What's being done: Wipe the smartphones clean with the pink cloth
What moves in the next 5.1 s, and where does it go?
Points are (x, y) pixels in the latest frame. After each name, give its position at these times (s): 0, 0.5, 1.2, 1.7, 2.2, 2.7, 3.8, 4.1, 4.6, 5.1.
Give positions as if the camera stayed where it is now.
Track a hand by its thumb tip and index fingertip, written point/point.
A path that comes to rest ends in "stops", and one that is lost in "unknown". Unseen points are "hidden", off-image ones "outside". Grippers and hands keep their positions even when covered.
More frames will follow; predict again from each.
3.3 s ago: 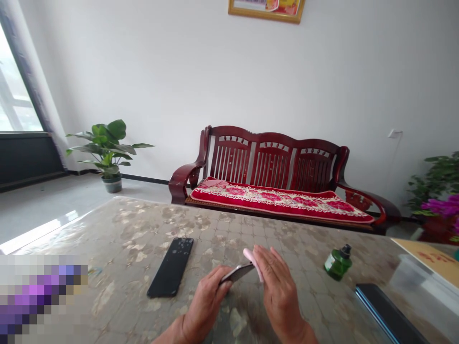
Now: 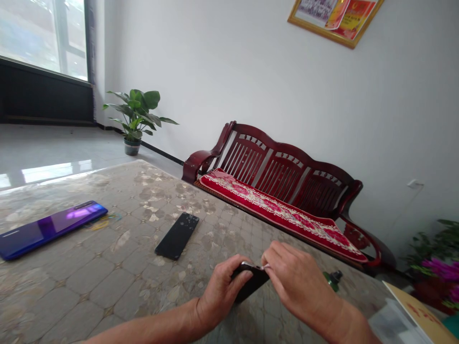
rose-gold smartphone: (250, 283) (250, 283) (250, 283) (252, 283) (252, 284) (252, 283) (251, 283) (251, 283) (246, 278) (241, 275)
pink cloth: (267, 268) hidden hidden hidden hidden hidden hidden hidden (278, 268) (263, 249)
left hand: (251, 271)/(253, 274) (253, 270)/(253, 275) (255, 272)/(257, 275) (256, 274)/(258, 277) (256, 274)/(259, 276) (255, 273)/(258, 277) (256, 271)/(258, 273) (256, 272)/(257, 274) (247, 261)/(248, 262) (242, 253)/(241, 255)
right hand: (272, 265)/(268, 272) (268, 262)/(266, 271) (270, 266)/(266, 271) (272, 270)/(267, 274) (271, 267)/(266, 272) (271, 266)/(268, 273) (272, 266)/(266, 271) (275, 269)/(265, 272) (280, 262)/(271, 265) (270, 249)/(264, 239)

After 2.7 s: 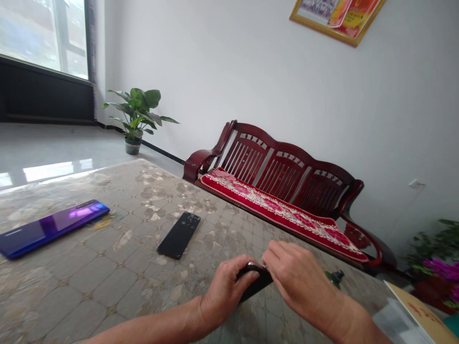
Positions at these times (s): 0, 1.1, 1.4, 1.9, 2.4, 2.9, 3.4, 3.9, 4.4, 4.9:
rose-gold smartphone: (255, 283) (254, 282) (253, 282) (248, 278) (243, 274) (242, 265) (244, 260) (253, 267) (247, 267) (247, 266)
pink cloth: hidden hidden hidden (280, 268) (265, 248) (257, 266) (261, 259) (263, 262) (266, 265) (271, 255)
left hand: (258, 272)/(260, 276) (258, 270)/(260, 273) (258, 271)/(260, 274) (249, 260)/(250, 262) (244, 252)/(243, 254) (239, 247)/(238, 247) (232, 257)/(230, 258) (235, 263)/(232, 267) (235, 262)/(234, 264) (234, 260)/(233, 262)
right hand: (273, 265)/(271, 272) (275, 265)/(268, 270) (278, 268)/(267, 271) (282, 262)/(273, 264) (272, 249)/(266, 239) (254, 268)/(250, 257) (262, 257)/(254, 255) (245, 265)/(236, 252) (269, 270)/(263, 252) (275, 263)/(269, 249)

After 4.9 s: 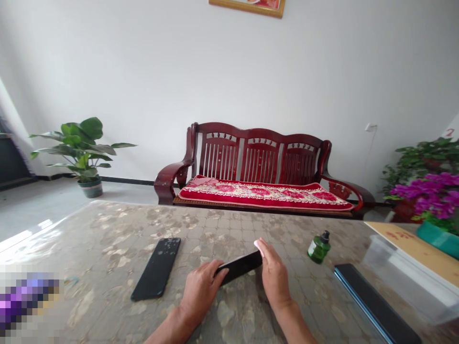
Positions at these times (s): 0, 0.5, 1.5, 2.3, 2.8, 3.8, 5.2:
rose-gold smartphone: (240, 268) (244, 271) (245, 285) (246, 289) (245, 294) (245, 293) (240, 290)
pink cloth: (259, 246) (261, 248) (252, 256) (244, 262) (246, 276) (247, 260) (236, 268)
left hand: (223, 269)/(224, 270) (235, 287)/(236, 282) (252, 336)/(254, 294) (258, 335)/(254, 307) (243, 332)/(256, 315) (241, 342)/(250, 317) (247, 340)/(251, 315)
right hand: (264, 252)/(257, 241) (267, 251)/(262, 242) (257, 260)/(248, 252) (250, 272)/(240, 259) (256, 289)/(242, 273) (254, 274)/(243, 260) (249, 281)/(233, 269)

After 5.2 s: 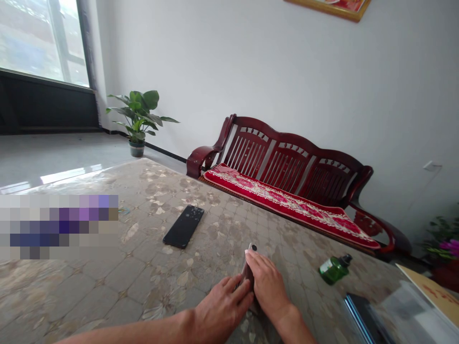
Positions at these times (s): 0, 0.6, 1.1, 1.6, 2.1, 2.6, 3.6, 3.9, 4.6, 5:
pink cloth: (247, 253) (256, 250) (249, 254) (246, 255) (248, 264) (255, 263) (259, 252) (259, 259) (252, 261) (251, 266)
left hand: (248, 315)/(255, 297) (245, 316)/(253, 299) (246, 315)/(254, 295) (246, 315)/(255, 295) (245, 312)/(255, 295) (243, 314)/(254, 296) (238, 318)/(254, 295) (241, 310)/(254, 294) (242, 313)/(254, 294) (242, 316)/(256, 294)
right hand: (257, 269)/(244, 253) (262, 260)/(254, 249) (254, 260)/(245, 256) (250, 260)/(243, 263) (253, 269)/(243, 270) (263, 273)/(249, 261) (264, 263)/(256, 248) (265, 272)/(255, 256) (263, 278)/(249, 258) (261, 285)/(246, 262)

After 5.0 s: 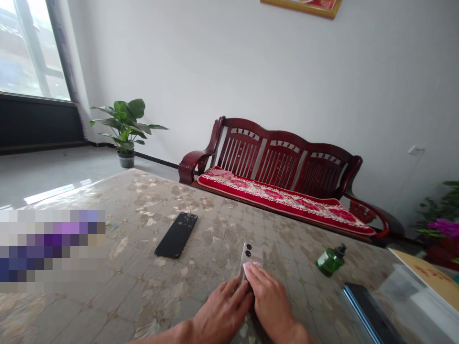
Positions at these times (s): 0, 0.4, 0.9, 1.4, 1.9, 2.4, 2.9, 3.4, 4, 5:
rose-gold smartphone: (250, 271) (250, 270) (252, 279) (251, 280) (243, 271) (243, 269) (238, 268) (239, 271) (241, 274) (242, 264)
pink cloth: (248, 268) (236, 262) (253, 258) (250, 267) (244, 255) (248, 260) (246, 272) (248, 273) (251, 282) (255, 265)
left hand: (242, 320)/(255, 296) (242, 322)/(253, 297) (242, 319)/(254, 299) (247, 320)/(253, 304) (247, 315)/(251, 300) (248, 312)/(251, 300) (247, 307)/(247, 303) (229, 299)/(244, 280) (229, 284)/(246, 254) (235, 280)/(234, 253)
right hand: (260, 286)/(243, 264) (247, 271)/(231, 262) (260, 269)/(250, 255) (262, 284)/(246, 265) (253, 266)/(240, 252) (255, 271)/(243, 258) (257, 283)/(240, 268) (262, 295)/(245, 272) (267, 305)/(247, 278) (263, 282)/(250, 261)

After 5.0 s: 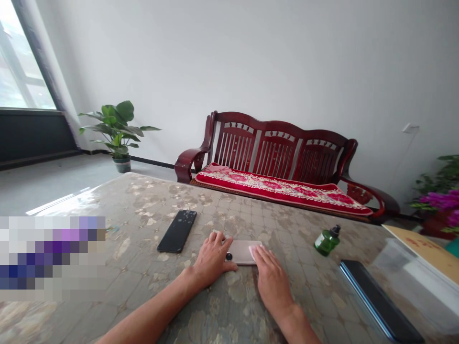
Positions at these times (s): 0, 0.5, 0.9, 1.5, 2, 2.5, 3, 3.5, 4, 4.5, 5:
rose-gold smartphone: (242, 252) (243, 252) (243, 254) (244, 257) (247, 261) (246, 261) (246, 262) (248, 263) (252, 261) (253, 264) (248, 265)
pink cloth: (254, 251) (256, 249) (253, 247) (258, 249) (261, 250) (257, 250) (250, 251) (260, 254) (276, 248) (276, 248) (283, 253)
left hand: (236, 267)/(233, 242) (233, 268)/(235, 246) (233, 270)/(235, 249) (235, 274)/(238, 250) (234, 283)/(239, 251) (232, 282)/(235, 252) (233, 281)/(237, 254) (232, 280)/(236, 253) (231, 277)/(236, 251) (232, 270)/(240, 251) (235, 260)/(236, 269)
right hand: (263, 266)/(249, 248) (266, 264)/(251, 245) (261, 261)/(248, 244) (266, 260)/(253, 244) (269, 264)/(255, 245) (263, 262)/(252, 246) (258, 263)/(246, 249) (269, 265)/(254, 250) (286, 263)/(273, 244) (275, 257)/(269, 244) (260, 294)/(252, 252)

